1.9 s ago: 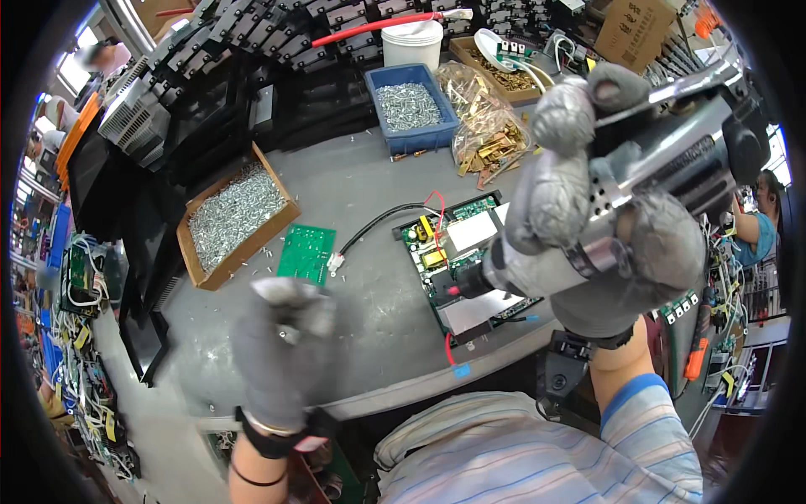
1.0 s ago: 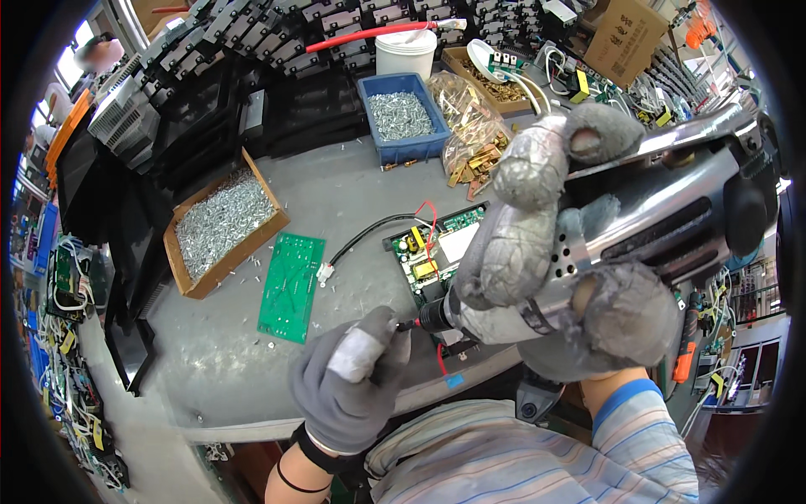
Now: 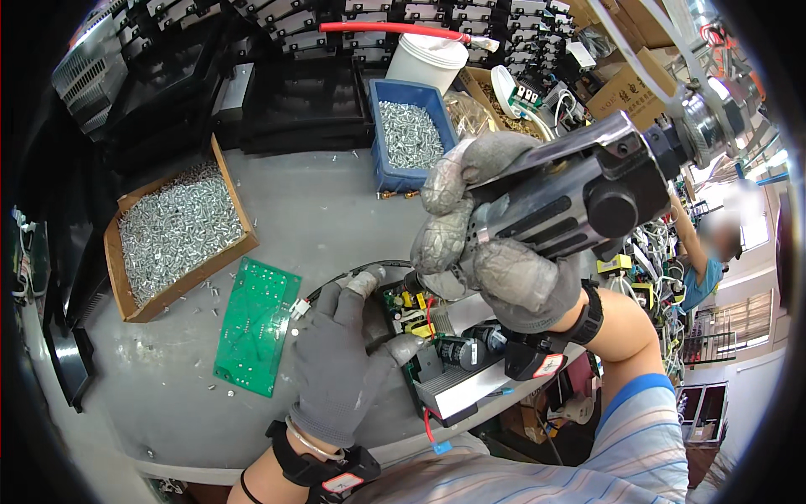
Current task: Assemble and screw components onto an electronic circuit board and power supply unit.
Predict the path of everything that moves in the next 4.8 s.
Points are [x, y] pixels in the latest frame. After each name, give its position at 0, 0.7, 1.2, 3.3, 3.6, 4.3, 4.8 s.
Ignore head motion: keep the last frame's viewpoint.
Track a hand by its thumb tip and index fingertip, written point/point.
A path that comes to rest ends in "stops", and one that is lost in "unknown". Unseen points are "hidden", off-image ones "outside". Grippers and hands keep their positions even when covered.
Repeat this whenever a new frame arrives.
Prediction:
silver pneumatic screwdriver: [542, 208] [529, 224] [516, 242] [535, 296] [522, 295] [513, 291] [509, 259]
power supply circuit board with heatsinks: [451, 346] [439, 351] [433, 355] [445, 345] stops
left hand: [412, 343]/[371, 276] [417, 342]/[374, 283] [417, 335]/[378, 280] [425, 337]/[379, 287] [424, 335]/[379, 285] [416, 331]/[374, 287] [426, 333]/[373, 291]
right hand: [463, 278]/[456, 198] [446, 274]/[452, 155] [423, 289]/[436, 161] [503, 357]/[512, 241] [489, 350]/[493, 233] [423, 324]/[448, 228] [448, 299]/[446, 156]

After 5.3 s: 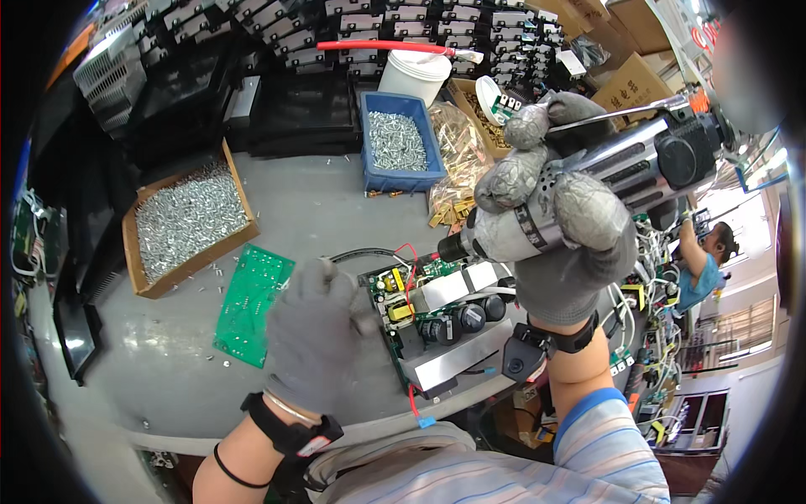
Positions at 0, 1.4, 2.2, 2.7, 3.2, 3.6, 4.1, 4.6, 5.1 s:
silver pneumatic screwdriver: [586, 183] [586, 198] [555, 264] [619, 345] [562, 430] [491, 475] [441, 487] [374, 464] [437, 464]
power supply circuit board with heatsinks: [447, 321] [447, 321] [447, 321] [447, 321] [447, 321] [430, 330] [428, 328] [432, 326] [435, 321]
left hand: [365, 321]/[352, 272] [186, 301]/[182, 290] [410, 411]/[397, 377] [417, 430]/[390, 383] [400, 402]/[391, 348] [404, 397]/[397, 344] [409, 392]/[397, 348] [406, 391]/[399, 351] [413, 390]/[396, 348]
right hand: [517, 216]/[534, 195] [554, 209]/[553, 161] [603, 341]/[600, 262] [566, 389]/[574, 300] [524, 423]/[554, 333] [504, 477]/[565, 392] [491, 485]/[547, 417] [460, 500]/[503, 448] [467, 481]/[534, 399]

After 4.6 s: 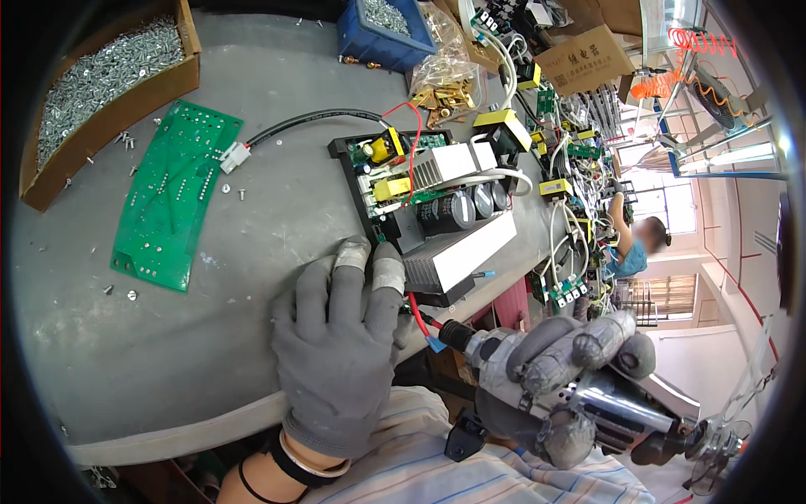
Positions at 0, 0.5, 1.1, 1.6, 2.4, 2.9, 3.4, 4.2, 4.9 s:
silver pneumatic screwdriver: [589, 393] [603, 365] [666, 207] [600, 343] [599, 353] [603, 342] [662, 156] outside outside
power supply circuit board with heatsinks: [431, 214] [432, 210] [443, 207] [442, 210] [435, 207] [438, 206] [458, 209] [429, 206] [453, 232]
left hand: [390, 314]/[383, 255] [398, 311]/[381, 249] [388, 340]/[380, 264] [366, 301]/[401, 223] [395, 304]/[413, 224] [390, 297]/[409, 223] [436, 316]/[439, 220] [363, 255]/[330, 184] [328, 157]/[327, 133]
right hand: [550, 435]/[594, 343] [577, 397]/[625, 268] [693, 225]/[658, 171] [587, 325]/[584, 246] [579, 373]/[624, 245] [562, 369]/[606, 237] [672, 152]/[662, 127] [415, 274]/[401, 227] [445, 294]/[444, 269]

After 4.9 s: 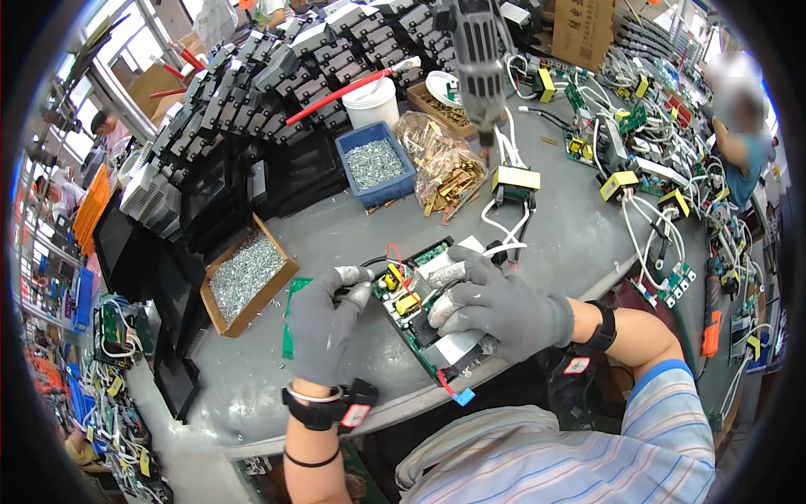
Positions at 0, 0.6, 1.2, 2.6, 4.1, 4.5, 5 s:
power supply circuit board with heatsinks: [435, 309] [449, 308] [432, 318] [435, 289] [495, 283] stops
yellow transformer with white wires: [515, 183] [515, 183] [515, 183] [508, 192] [544, 184] [559, 225] [233, 269]
left hand: [364, 288]/[364, 273] [298, 305]/[298, 303] [419, 375]/[409, 366] [402, 359]/[377, 329] [506, 199]/[488, 173] [532, 144]/[508, 142] [133, 262]/[129, 188]
right hand: [472, 344]/[445, 331] [481, 357]/[454, 344] [426, 299]/[399, 289] [516, 205]/[500, 175] [528, 191]/[523, 172] [552, 242]/[586, 203] [470, 306]/[442, 208]

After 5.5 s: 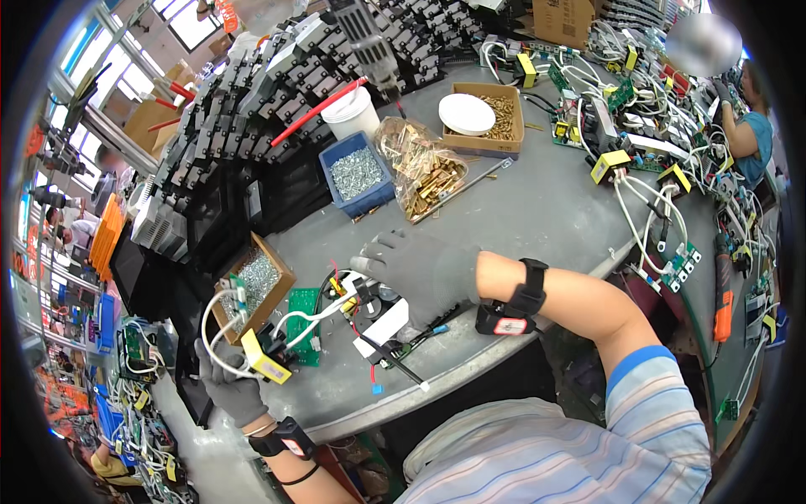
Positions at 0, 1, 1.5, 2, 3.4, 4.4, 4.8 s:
power supply circuit board with heatsinks: [384, 309] [392, 307] [390, 304] [390, 312] [380, 309] [415, 318] [415, 318]
black and silver metal housing cover: hidden hidden hidden hidden hidden [412, 280] [399, 290]
left hand: [204, 356]/[203, 343] [365, 306]/[357, 292] [346, 317]/[336, 291] [353, 326]/[351, 316] [205, 138]/[197, 133] [411, 338]/[394, 268] [389, 338]/[389, 262]
right hand: [409, 333]/[358, 261] [413, 330]/[369, 247] [402, 320]/[367, 241] [396, 282]/[370, 263] [413, 302]/[392, 272] [669, 240]/[688, 216] [724, 287]/[725, 281]

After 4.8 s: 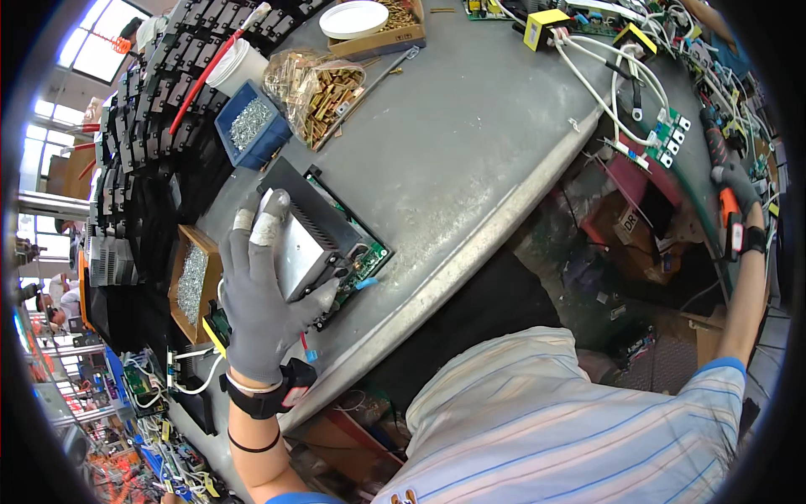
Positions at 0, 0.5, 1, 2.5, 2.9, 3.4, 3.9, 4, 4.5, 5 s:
black and silver metal housing cover: [300, 233] [288, 221] [284, 222] [275, 225] [275, 225] [275, 225] [275, 225] [275, 225] [275, 225] [286, 220]
orange and black electric screwdriver: [725, 189] [619, 243] [490, 242] [445, 371] [448, 376] [450, 376] [455, 387] [446, 384] [476, 370] [460, 351]
left hand: [321, 290]/[282, 205] [322, 265]/[257, 189] [320, 261]/[270, 184] [221, 328]/[244, 308] [233, 335]/[242, 317] [243, 338]/[244, 318] [258, 351]/[243, 327] [257, 350]/[243, 325] [270, 306]/[196, 251] [308, 268]/[250, 189]
right hand: [720, 167]/[719, 161] [676, 256]/[598, 225] [541, 313]/[492, 299] [494, 418]/[419, 360] [495, 422]/[424, 361] [500, 418]/[426, 356] [527, 421]/[436, 403] [509, 424]/[446, 379] [539, 419]/[464, 373] [519, 399]/[454, 352]

